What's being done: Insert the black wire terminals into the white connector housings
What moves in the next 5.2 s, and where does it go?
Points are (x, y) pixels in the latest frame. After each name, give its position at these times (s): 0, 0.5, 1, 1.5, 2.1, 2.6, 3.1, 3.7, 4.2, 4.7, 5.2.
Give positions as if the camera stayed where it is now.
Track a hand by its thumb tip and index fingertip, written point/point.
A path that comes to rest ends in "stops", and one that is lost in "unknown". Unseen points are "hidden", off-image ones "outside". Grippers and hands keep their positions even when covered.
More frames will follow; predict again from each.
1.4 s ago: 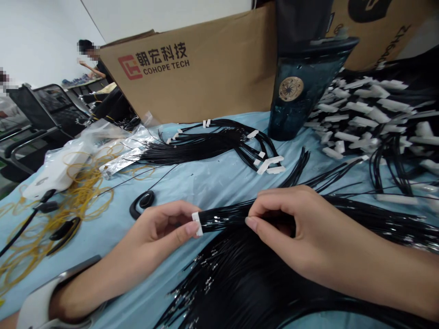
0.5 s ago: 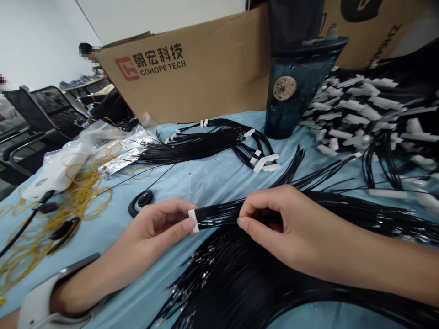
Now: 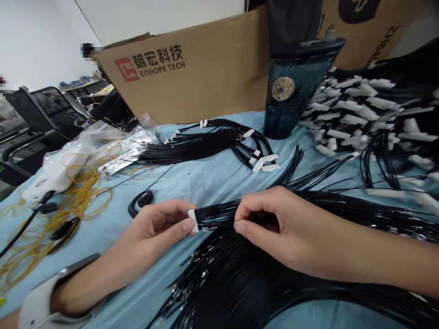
black wire harness with white connector: (230, 212) (230, 213) (228, 212) (209, 217) (205, 216) (214, 208) (218, 209) (214, 212) (214, 213) (212, 215) (206, 216)
left hand: (206, 232)/(205, 216) (209, 231)/(206, 219) (208, 231)/(206, 216) (203, 228)/(204, 215) (203, 231)/(200, 218) (201, 218)/(197, 213) (203, 222)/(197, 215) (215, 195)/(217, 193) (201, 216)/(201, 210) (204, 227)/(205, 213) (203, 224)/(203, 221)
right hand: (238, 225)/(248, 244) (235, 223)/(250, 245) (232, 218)/(245, 240) (217, 221)/(225, 233) (211, 222)/(220, 233) (222, 209)/(222, 224) (226, 216)/(230, 232) (222, 217)/(227, 229) (224, 221)/(228, 236) (220, 219)/(224, 233) (215, 213)/(218, 227)

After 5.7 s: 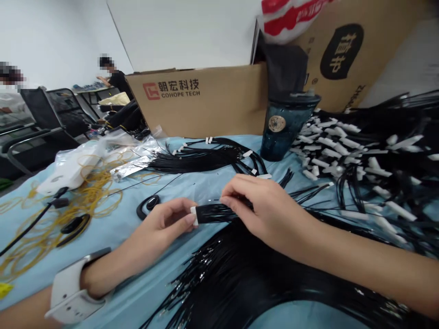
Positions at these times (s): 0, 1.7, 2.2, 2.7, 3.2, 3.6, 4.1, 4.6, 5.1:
black wire harness with white connector: (223, 213) (273, 189) hidden hidden hidden hidden hidden hidden hidden
thin black wire harness with white connectors: hidden hidden hidden hidden hidden hidden (233, 147) (232, 146) (233, 177)
large bundle of loose black wires: (268, 270) (268, 270) (268, 270) (268, 270) (274, 243) (273, 248) stops
left hand: (207, 218)/(202, 216) (154, 243)/(166, 233) unknown
right hand: (226, 198)/(226, 211) (296, 136)/(306, 170) unknown

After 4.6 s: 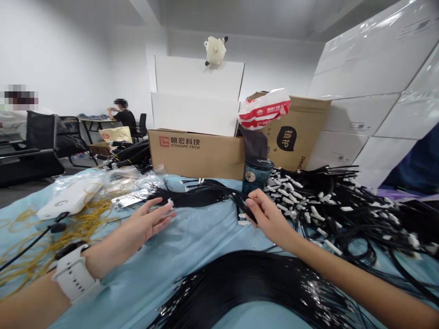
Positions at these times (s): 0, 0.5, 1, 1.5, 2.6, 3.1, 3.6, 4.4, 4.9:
thin black wire harness with white connectors: (223, 190) (222, 214) (224, 222) (237, 229) (242, 227) (239, 226) (244, 225) stops
left hand: (169, 198)/(169, 199) (182, 221)/(179, 220) (193, 233)/(189, 233) (191, 246)/(199, 239) (195, 244)/(192, 242) (197, 244)/(195, 240) (198, 248)/(196, 240) stops
right hand: (239, 198)/(238, 206) (251, 204)/(250, 201) (248, 213)/(244, 207) (194, 291)/(199, 291) (206, 239)/(209, 251) (212, 241)/(214, 255) (212, 247)/(214, 261) (212, 250)/(213, 265) (212, 252)/(213, 265)

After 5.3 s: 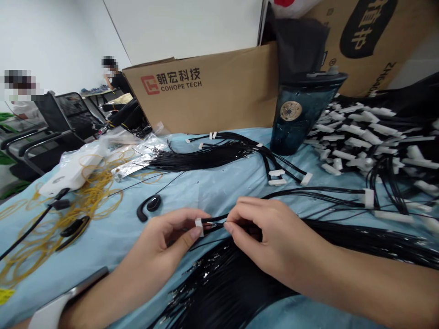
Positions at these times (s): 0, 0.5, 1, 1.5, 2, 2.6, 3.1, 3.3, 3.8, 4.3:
single black wire with metal terminal: (222, 225) (222, 226) (220, 225) (220, 228) (220, 229) (219, 231) (220, 233) (220, 233) (217, 234) hidden
left hand: (208, 226)/(216, 222) (215, 232)/(216, 223) (214, 231)/(217, 223) (210, 234)/(220, 229) (212, 236)/(224, 229) (215, 235)/(228, 230) (215, 237)/(228, 232) (213, 238)/(227, 234) (210, 238)/(224, 235) (219, 236)/(218, 224)
right hand: (231, 222)/(234, 239) (230, 221)/(231, 239) (229, 222)/(231, 239) (225, 228)/(230, 244) (225, 229)/(230, 244) (223, 230)/(227, 244) (228, 236)/(233, 249) (228, 235)/(234, 249) (222, 232)/(228, 244) (232, 264)/(238, 270)

